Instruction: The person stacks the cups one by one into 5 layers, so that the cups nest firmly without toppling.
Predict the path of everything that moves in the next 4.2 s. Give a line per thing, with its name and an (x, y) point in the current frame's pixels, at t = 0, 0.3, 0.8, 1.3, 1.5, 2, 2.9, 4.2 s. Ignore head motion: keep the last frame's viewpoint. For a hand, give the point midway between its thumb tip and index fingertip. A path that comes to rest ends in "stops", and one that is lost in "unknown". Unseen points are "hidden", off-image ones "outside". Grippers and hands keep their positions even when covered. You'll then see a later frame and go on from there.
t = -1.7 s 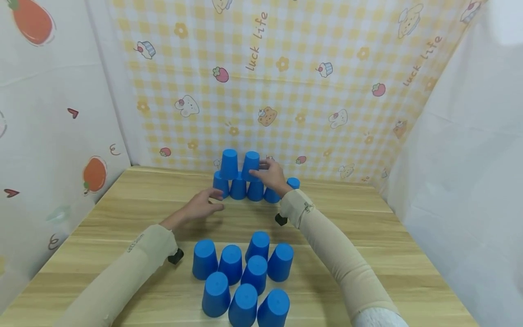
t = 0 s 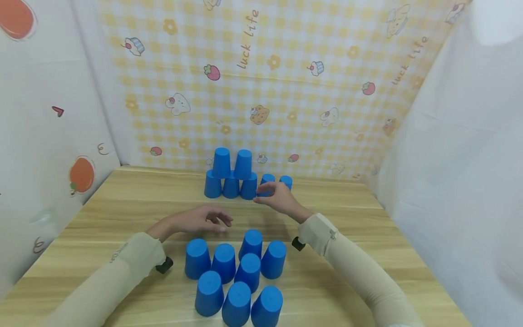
blue plastic cup: (224, 262) (224, 262) (224, 262) (224, 262) (224, 262) (224, 262) (232, 246) (238, 208)
blue plastic cup: (251, 243) (251, 243) (251, 243) (251, 243) (251, 243) (251, 243) (254, 233) (266, 211)
left hand: (224, 225) (226, 232) (227, 246) (227, 250) (226, 251) (224, 255) (231, 237) (235, 200)
right hand: (252, 194) (252, 206) (252, 226) (251, 236) (250, 238) (250, 241) (253, 228) (268, 203)

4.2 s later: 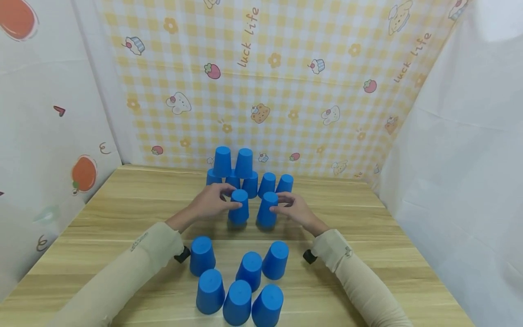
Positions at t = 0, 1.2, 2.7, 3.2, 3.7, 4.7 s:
blue plastic cup: (239, 207) (249, 182) (264, 169) stops
blue plastic cup: (267, 210) (282, 187) (286, 172) (283, 170) stops
left hand: (236, 199) (246, 173) (262, 162) (262, 161) (262, 160) (255, 158)
right hand: (269, 202) (282, 181) (286, 165) (283, 165) stops

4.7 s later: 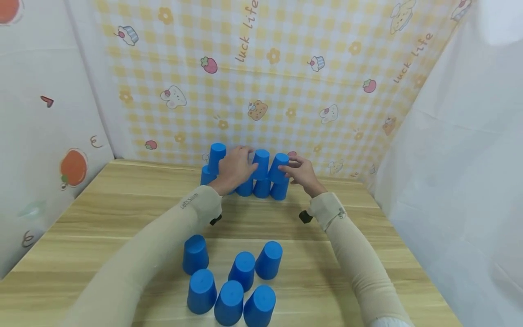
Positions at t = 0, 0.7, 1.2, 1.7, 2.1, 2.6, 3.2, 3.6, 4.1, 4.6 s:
blue plastic cup: (195, 254) (195, 254) (195, 254) (195, 254) (195, 255) (204, 246) (215, 232) (217, 228) (218, 219) (218, 207)
left hand: (252, 157) (233, 177) (218, 201) (205, 237) (194, 250) (202, 246) (213, 230) (214, 226) (216, 217) (214, 205)
right hand: (279, 162) (280, 160) (285, 164) (277, 174) (262, 181) (260, 181) (263, 186) (264, 192) (270, 206) (271, 227)

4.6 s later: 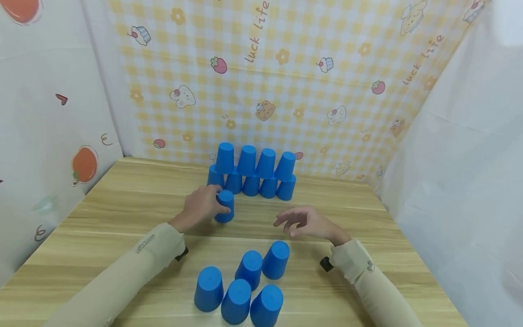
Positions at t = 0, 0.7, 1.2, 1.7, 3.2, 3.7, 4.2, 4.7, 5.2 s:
blue plastic cup: (225, 206) (223, 202) (224, 200) (223, 199) (232, 175) (235, 161) (234, 148) (236, 138) (238, 133)
blue plastic cup: (276, 260) (277, 260) (272, 248) (266, 227) (265, 183) (268, 172) (265, 167) (266, 163) (267, 159)
left hand: (221, 204) (220, 202) (219, 202) (220, 200) (225, 171) (228, 155) (228, 142) (230, 132) (232, 128)
right hand: (279, 227) (275, 255) (271, 239) (265, 219) (265, 175) (267, 161) (265, 157) (266, 151) (268, 146)

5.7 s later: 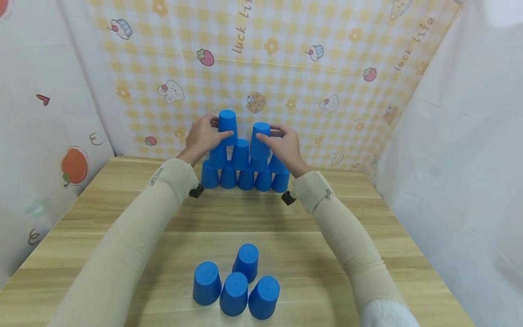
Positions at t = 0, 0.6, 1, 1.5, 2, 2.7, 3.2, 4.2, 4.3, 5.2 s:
blue plastic cup: (260, 141) (255, 131) stops
left hand: (221, 124) (221, 125) (217, 127) (214, 132) (219, 149) (227, 168) (234, 182) (243, 266) (241, 272) (237, 284)
right hand: (259, 129) (254, 120) (253, 119) (252, 120) (252, 121) (256, 124) (260, 134) (250, 198) (248, 205) (248, 253)

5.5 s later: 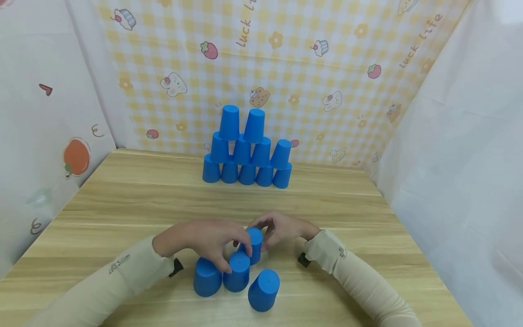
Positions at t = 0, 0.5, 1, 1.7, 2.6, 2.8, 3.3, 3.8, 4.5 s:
blue plastic cup: (253, 245) (258, 224) (260, 206) (264, 189) (279, 137) (280, 131) stops
blue plastic cup: (237, 272) (236, 233) (231, 205) (229, 194) (229, 194) (229, 193) (229, 194) (236, 169) (240, 116)
left hand: (239, 265) (237, 229) (231, 198) (227, 188) (226, 189) (226, 190) (225, 191) (234, 163) (235, 103)
right hand: (250, 242) (258, 221) (260, 204) (266, 183) (280, 129) (281, 124) (279, 121) (284, 130) (277, 205)

